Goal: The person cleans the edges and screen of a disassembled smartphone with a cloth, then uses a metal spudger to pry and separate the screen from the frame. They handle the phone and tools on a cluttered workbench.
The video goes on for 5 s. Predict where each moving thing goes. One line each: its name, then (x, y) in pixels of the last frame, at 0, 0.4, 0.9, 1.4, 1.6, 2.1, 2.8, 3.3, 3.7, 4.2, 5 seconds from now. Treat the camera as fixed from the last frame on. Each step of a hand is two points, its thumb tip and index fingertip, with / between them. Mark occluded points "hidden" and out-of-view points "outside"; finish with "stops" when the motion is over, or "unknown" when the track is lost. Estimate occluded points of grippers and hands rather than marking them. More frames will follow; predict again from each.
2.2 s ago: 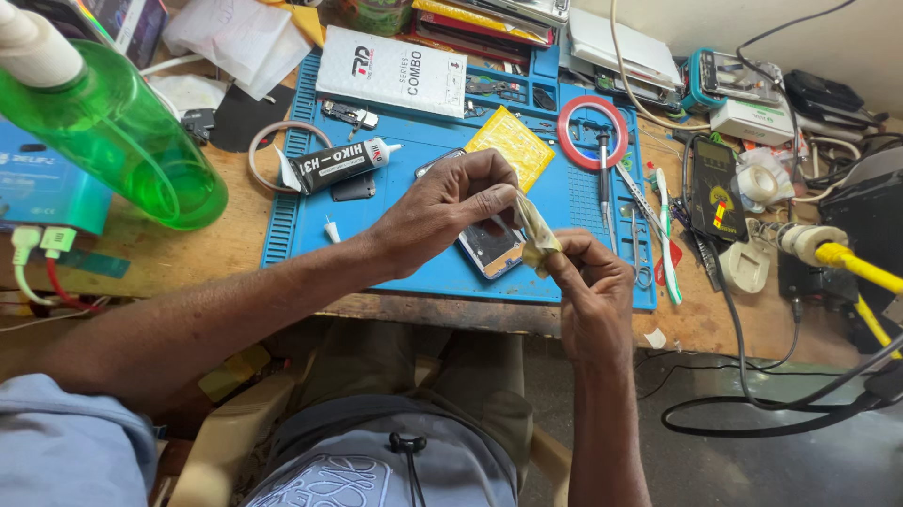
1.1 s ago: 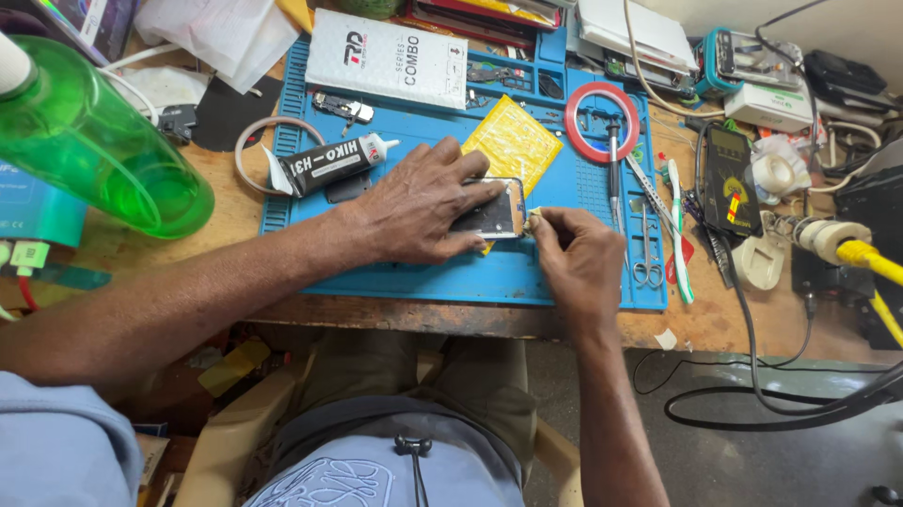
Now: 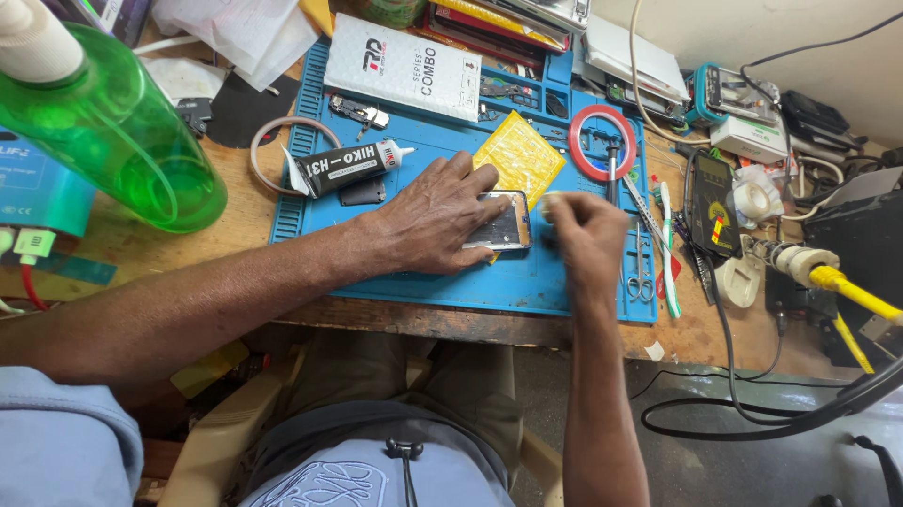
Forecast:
disassembled smartphone frame: (480, 221) (489, 230) (477, 237) (475, 237) (474, 235) (474, 239) (449, 224) (499, 236) (487, 230) (488, 237) (494, 230)
small crumpled pale cloth: (550, 206) (552, 232) stops
small metal blade: (558, 248) (558, 248) (558, 248) (558, 248) (558, 248) (558, 248) (558, 248) (566, 245) (543, 211) (513, 167) hidden
left hand: (482, 260)/(502, 201) (489, 266)/(504, 199) (528, 169)/(503, 187) (505, 153)/(495, 179) (498, 144)/(491, 175) (501, 149)/(490, 179) (476, 162)/(486, 159) (507, 161)/(512, 170) (502, 153)/(493, 170) (501, 151)/(490, 172) (497, 147)/(492, 170)
right hand: (549, 195)/(548, 200) (568, 221)/(577, 209) (544, 204)/(532, 205) (524, 172)/(513, 181) (519, 170)/(511, 185) (514, 168)/(507, 181) (620, 201)/(618, 184) (576, 256)/(574, 241) (571, 192)/(570, 180) (528, 160)/(527, 187) (545, 178)/(549, 153)

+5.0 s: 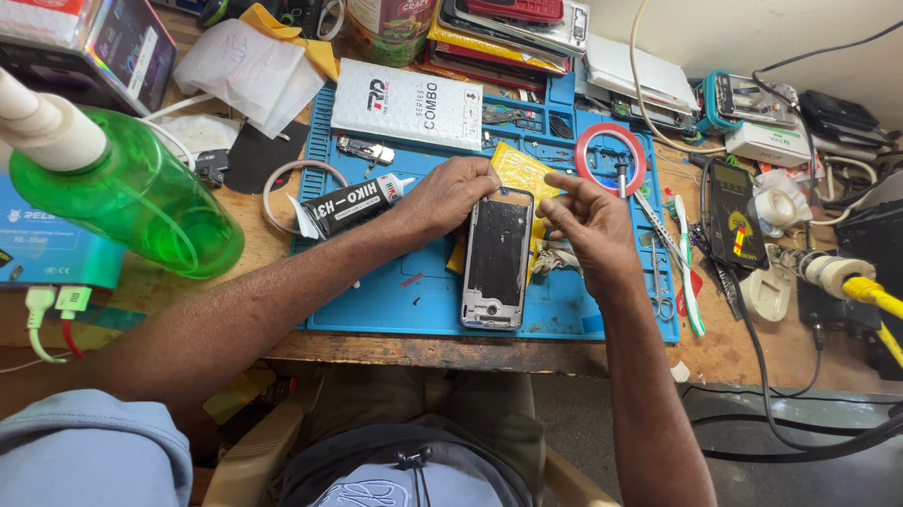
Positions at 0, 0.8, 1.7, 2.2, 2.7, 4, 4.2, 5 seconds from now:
disassembled smartphone frame: (498, 259) (530, 249) (522, 249) (521, 249) (519, 249) (518, 243) (521, 249) (521, 255)
left hand: (494, 178)/(492, 201) (525, 176)/(529, 182) (515, 179)/(519, 180) (511, 174)/(515, 176) (507, 174)/(512, 178) (507, 169)/(507, 179) (506, 173)/(507, 180) (505, 165)/(513, 177)
right hand: (544, 205)/(548, 179) (546, 225)/(552, 216) (541, 230)/(538, 220) (531, 204)/(533, 213) (524, 194)/(536, 216) (547, 254)/(555, 266) (536, 215)/(544, 225) (536, 188)/(534, 187)

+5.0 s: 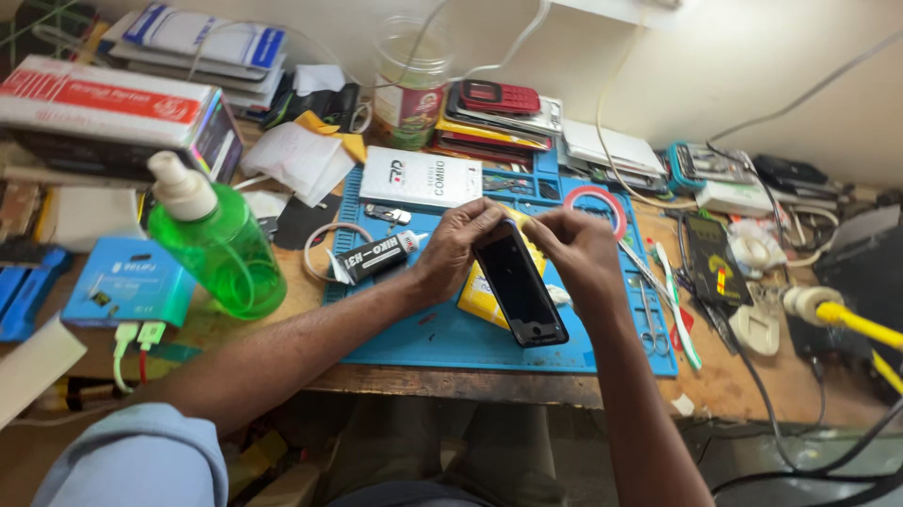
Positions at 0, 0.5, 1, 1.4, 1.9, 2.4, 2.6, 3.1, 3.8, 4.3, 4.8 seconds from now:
disassembled smartphone frame: (518, 282) (519, 278) (553, 272) (531, 305) (541, 316) (535, 286) stops
left hand: (499, 211)/(506, 219) (516, 217)/(509, 228) (531, 234)/(548, 223) (534, 254)/(551, 247) (543, 276)/(549, 279) (519, 280)/(528, 263) (510, 277)/(517, 261) stops
right hand: (524, 225)/(523, 227) (534, 272)/(541, 259) (586, 264)/(586, 254) (583, 270)/(587, 246) (611, 268)/(586, 253) (587, 301)/(604, 267) (569, 305)/(580, 274) (552, 307)/(561, 274) (544, 307)/(556, 272) (566, 288)/(566, 275) (541, 272)/(545, 278)

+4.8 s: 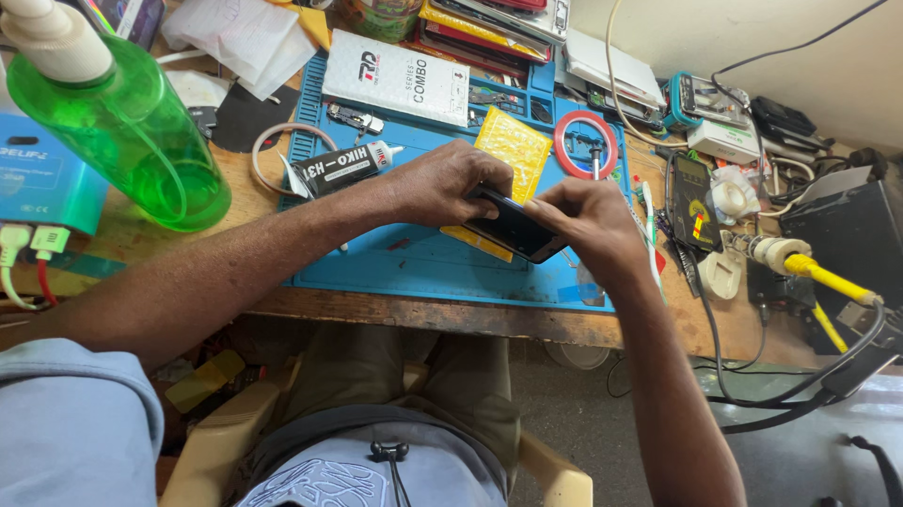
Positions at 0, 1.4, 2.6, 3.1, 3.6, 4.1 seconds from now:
disassembled smartphone frame: (515, 225) (512, 218) (505, 207) (456, 211) (455, 199) (458, 197)
small crumpled pale cloth: hidden hidden hidden (546, 226) (522, 229) (502, 237)
left hand: (491, 217)/(498, 200) (494, 207)/(498, 197) (499, 188)/(508, 169) (480, 144)/(484, 139) (469, 143)/(483, 133) (484, 149)/(480, 132)
right hand: (531, 212)/(534, 219) (544, 219)/(544, 224) (536, 198)/(540, 192) (549, 223)/(552, 215) (525, 242)/(530, 223) (506, 246)/(510, 227)

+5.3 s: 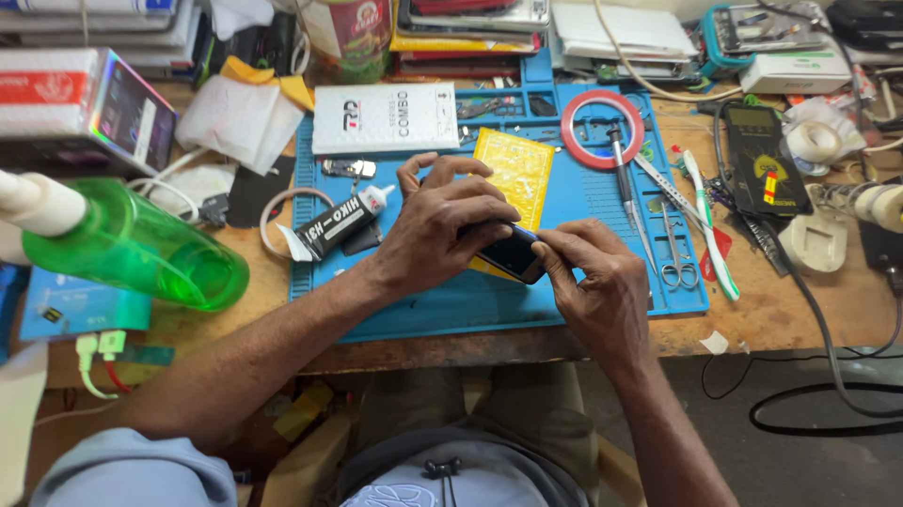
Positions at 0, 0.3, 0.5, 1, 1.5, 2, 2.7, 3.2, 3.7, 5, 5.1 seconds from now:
disassembled smartphone frame: (501, 245) (494, 239) (490, 237) (495, 232) (508, 238) (509, 241) (493, 241) (494, 228) (479, 180) (504, 136) (504, 141)
small crumpled pale cloth: hidden hidden hidden (547, 224) (554, 219) (565, 212) (556, 205) (559, 202) (557, 168) (538, 95) (541, 102)
left hand: (506, 233)/(511, 214) (507, 225)/(507, 212) (506, 225)/(505, 215) (503, 219)/(500, 211) (527, 234)/(528, 216) (534, 220)/(534, 208) (523, 226)/(518, 213) (507, 202)/(503, 191) (465, 133)/(474, 130) (515, 105)/(513, 92) (515, 106)/(513, 93)
right hand: (538, 248)/(541, 230) (527, 232)/(527, 214) (522, 230)/(521, 214) (541, 230)/(542, 208) (546, 245)/(553, 228) (563, 222)/(572, 187) (557, 196)/(553, 187) (562, 187)/(559, 175) (566, 162)/(566, 151) (546, 95)/(548, 80) (546, 94)/(544, 85)

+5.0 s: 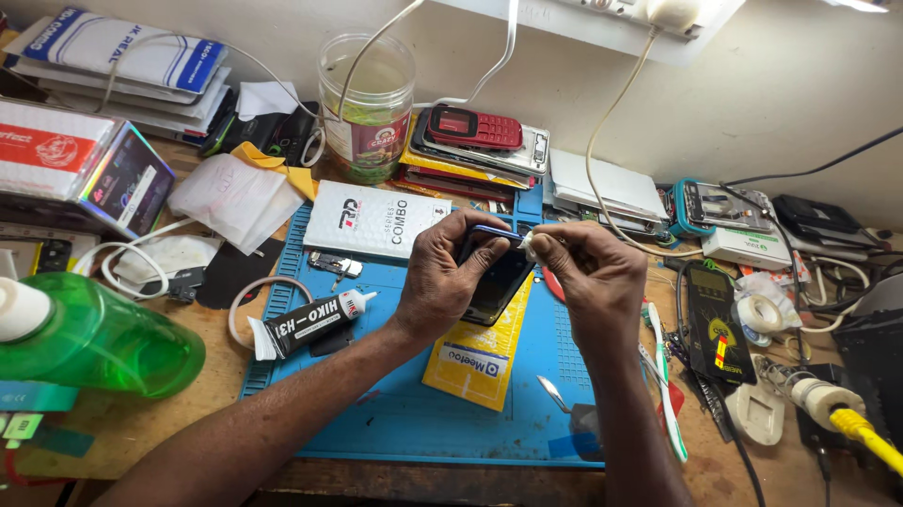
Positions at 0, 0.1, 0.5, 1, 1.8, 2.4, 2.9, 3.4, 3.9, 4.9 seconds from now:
disassembled smartphone frame: (494, 273) (494, 278) (479, 272) (468, 277) (473, 292) (475, 289) (497, 297) (508, 293) stops
small crumpled pale cloth: (531, 244) (532, 250) (510, 264) (496, 263) (497, 241) (506, 286) (511, 285) (531, 277) stops
left hand: (509, 248)/(508, 235) (509, 250)/(508, 237) (483, 227)/(485, 219) (462, 212)/(468, 203) (475, 221)/(481, 214) (466, 223)/(473, 217) (485, 259)/(494, 242) (487, 272)/(487, 263) (488, 267)/(487, 260) (496, 275)/(493, 268)
right hand: (539, 246)/(541, 232) (538, 245)/(537, 235) (518, 263)/(513, 257) (497, 264)/(498, 249) (502, 226)/(506, 234) (498, 274)/(499, 280) (505, 293)/(509, 283) (534, 268)/(533, 255) (501, 279)/(506, 269) (535, 277)/(533, 257)

